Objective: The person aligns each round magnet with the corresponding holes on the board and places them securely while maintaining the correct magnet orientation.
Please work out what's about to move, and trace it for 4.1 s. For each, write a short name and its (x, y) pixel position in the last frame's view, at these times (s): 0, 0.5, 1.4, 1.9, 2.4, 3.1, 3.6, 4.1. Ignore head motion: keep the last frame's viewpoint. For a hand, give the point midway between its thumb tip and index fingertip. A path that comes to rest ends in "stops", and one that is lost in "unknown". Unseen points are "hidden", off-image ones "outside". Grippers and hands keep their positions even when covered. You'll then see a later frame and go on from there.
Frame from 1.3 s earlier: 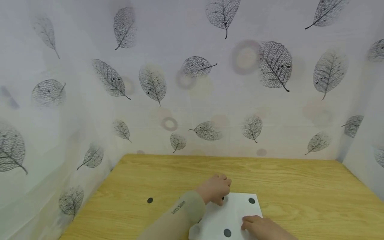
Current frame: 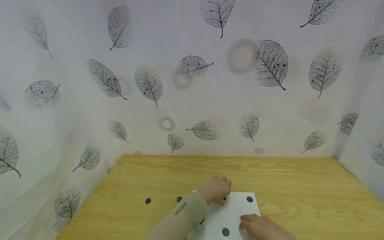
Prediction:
left hand: (223, 200) (223, 200) (214, 201) (207, 202) (203, 204) (195, 204) (188, 204) (183, 207)

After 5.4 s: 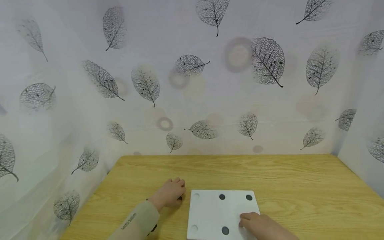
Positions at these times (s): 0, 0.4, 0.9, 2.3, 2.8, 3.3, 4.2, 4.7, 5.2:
round black magnet: (180, 198) (180, 198) (179, 198) (179, 201) (180, 200) (183, 199) (186, 196) (190, 195) (192, 195)
left hand: (181, 201) (181, 201) (180, 201) (179, 203) (180, 203) (182, 203) (186, 199) (192, 197) (192, 196)

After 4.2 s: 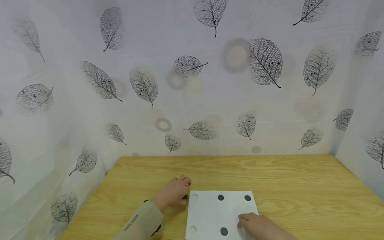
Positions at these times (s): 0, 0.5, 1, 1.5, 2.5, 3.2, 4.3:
round black magnet: (185, 197) (188, 196) (190, 196) (194, 196) stops
left hand: (185, 200) (191, 198) (191, 197) (193, 197) (196, 197) (195, 198) (185, 200)

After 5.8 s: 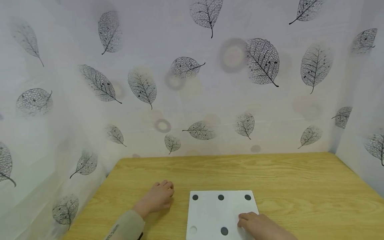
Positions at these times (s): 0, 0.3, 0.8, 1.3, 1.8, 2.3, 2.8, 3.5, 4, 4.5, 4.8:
left hand: (170, 199) (168, 199) (162, 199) (159, 198) (156, 197) (154, 198) (152, 202) (148, 204) stops

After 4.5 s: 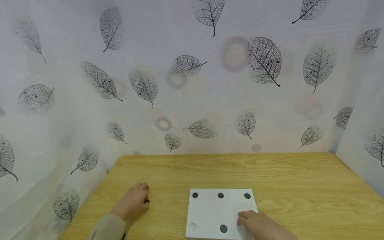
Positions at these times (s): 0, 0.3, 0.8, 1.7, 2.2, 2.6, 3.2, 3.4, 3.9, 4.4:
round black magnet: (147, 201) (148, 200) (157, 203) (176, 211) (184, 218) (187, 223) (191, 227) stops
left hand: (146, 203) (148, 202) (156, 204) (174, 213) (182, 221) (187, 226) (189, 230) stops

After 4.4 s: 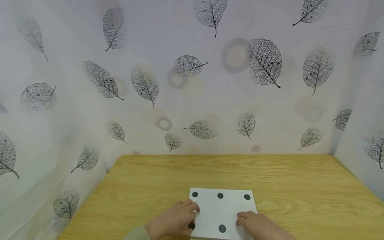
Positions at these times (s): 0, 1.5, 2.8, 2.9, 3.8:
left hand: (190, 229) (207, 215) (210, 212) (211, 213) unknown

